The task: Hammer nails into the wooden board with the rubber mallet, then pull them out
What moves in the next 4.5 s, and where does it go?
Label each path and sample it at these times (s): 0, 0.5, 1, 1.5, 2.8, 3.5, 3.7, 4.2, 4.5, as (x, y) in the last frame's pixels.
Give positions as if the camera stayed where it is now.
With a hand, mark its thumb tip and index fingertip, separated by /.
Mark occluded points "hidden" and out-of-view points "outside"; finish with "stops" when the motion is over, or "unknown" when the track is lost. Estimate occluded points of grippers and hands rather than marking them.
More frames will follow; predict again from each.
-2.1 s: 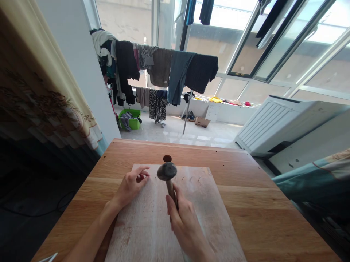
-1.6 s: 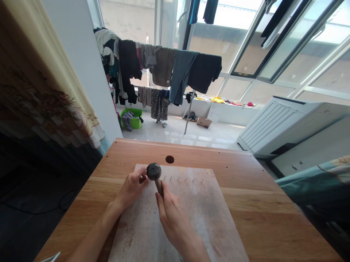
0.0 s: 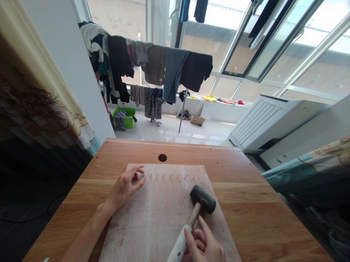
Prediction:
black rubber mallet with white grip: (195, 214) (197, 198) stops
pale wooden board: (167, 212) (167, 212) (167, 211) (193, 209) (197, 206) (172, 198) stops
left hand: (143, 178)/(144, 168) (132, 189)/(134, 178) (117, 222)/(121, 206) (156, 223)/(159, 205) (159, 219)/(162, 206) (147, 175)/(149, 169) (155, 164)/(154, 166) (149, 162)/(150, 163) (149, 164)/(151, 164)

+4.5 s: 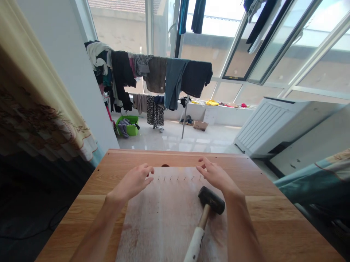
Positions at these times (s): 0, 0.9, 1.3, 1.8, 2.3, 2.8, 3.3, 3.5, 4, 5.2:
steel nail: (159, 179) (159, 179) (159, 179) (159, 177) (160, 176) (161, 165) hidden hidden hidden hidden
steel nail: (185, 178) (185, 178) (185, 178) (185, 178) (185, 178) (184, 178) (185, 176) (181, 161) hidden hidden
left hand: (151, 177)/(153, 177) (152, 177)/(152, 180) (154, 177)/(154, 180) (157, 176)/(159, 179) (160, 176)/(160, 182) (161, 163)/(161, 165) (157, 166)/(156, 167) (158, 165)/(160, 162) (159, 164)/(164, 164) (167, 173)/(166, 176)
right hand: (198, 167)/(197, 164) (194, 168)/(192, 163) (191, 171)/(192, 166) (192, 173)/(191, 172) (189, 176)/(187, 177) (185, 176)/(186, 179) (187, 173)/(186, 177) (183, 162)/(181, 165) (157, 179)/(151, 180) (175, 175)/(175, 180)

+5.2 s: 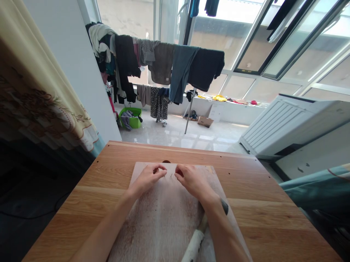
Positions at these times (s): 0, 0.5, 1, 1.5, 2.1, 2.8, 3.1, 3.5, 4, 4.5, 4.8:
steel nail: (166, 174) (166, 174) (152, 168) hidden hidden hidden hidden hidden hidden hidden hidden
bunch of steel nails: hidden hidden (152, 170) (154, 171) (155, 172) (164, 179) (158, 177) (158, 173) (162, 178) hidden hidden
left hand: (168, 171)/(166, 173) (166, 173)/(165, 177) (156, 164)/(153, 166) (155, 161)/(154, 161) (155, 161)/(156, 161) (165, 163)/(171, 165) (159, 163)/(160, 164) (157, 162)/(159, 162) (163, 168)/(164, 169) (160, 182)/(157, 184) (144, 177)/(148, 180)
right hand: (177, 173)/(176, 178) (173, 173)/(172, 176) (172, 173)/(171, 177) (172, 173)/(170, 177) (174, 173)/(170, 177) (168, 172)/(163, 172) (175, 163)/(169, 161) (179, 161)/(174, 160) stops

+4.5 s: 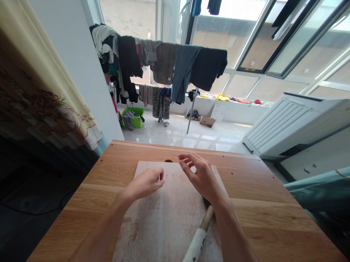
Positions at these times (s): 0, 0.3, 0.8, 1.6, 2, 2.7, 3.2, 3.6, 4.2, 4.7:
bunch of steel nails: hidden hidden hidden hidden hidden (152, 183) (152, 183) (153, 185) (154, 189) (148, 190)
left hand: (163, 181)/(160, 183) (147, 176)/(151, 179) (146, 178)/(151, 181) (146, 182)/(153, 185) (145, 183)/(152, 185) (146, 182)/(152, 184) (147, 181)/(151, 184) (149, 185)/(153, 188) (152, 187)/(155, 190) (147, 183)/(147, 186)

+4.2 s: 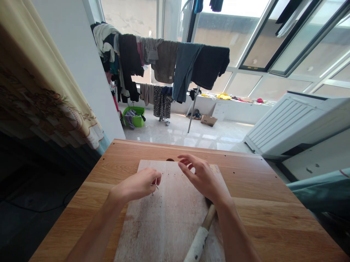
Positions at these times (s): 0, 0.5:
left hand: (154, 186)/(157, 188) (148, 181)/(149, 185)

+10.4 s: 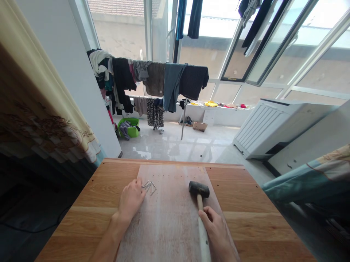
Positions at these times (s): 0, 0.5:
left hand: (140, 189)/(142, 188) (145, 178)/(147, 177)

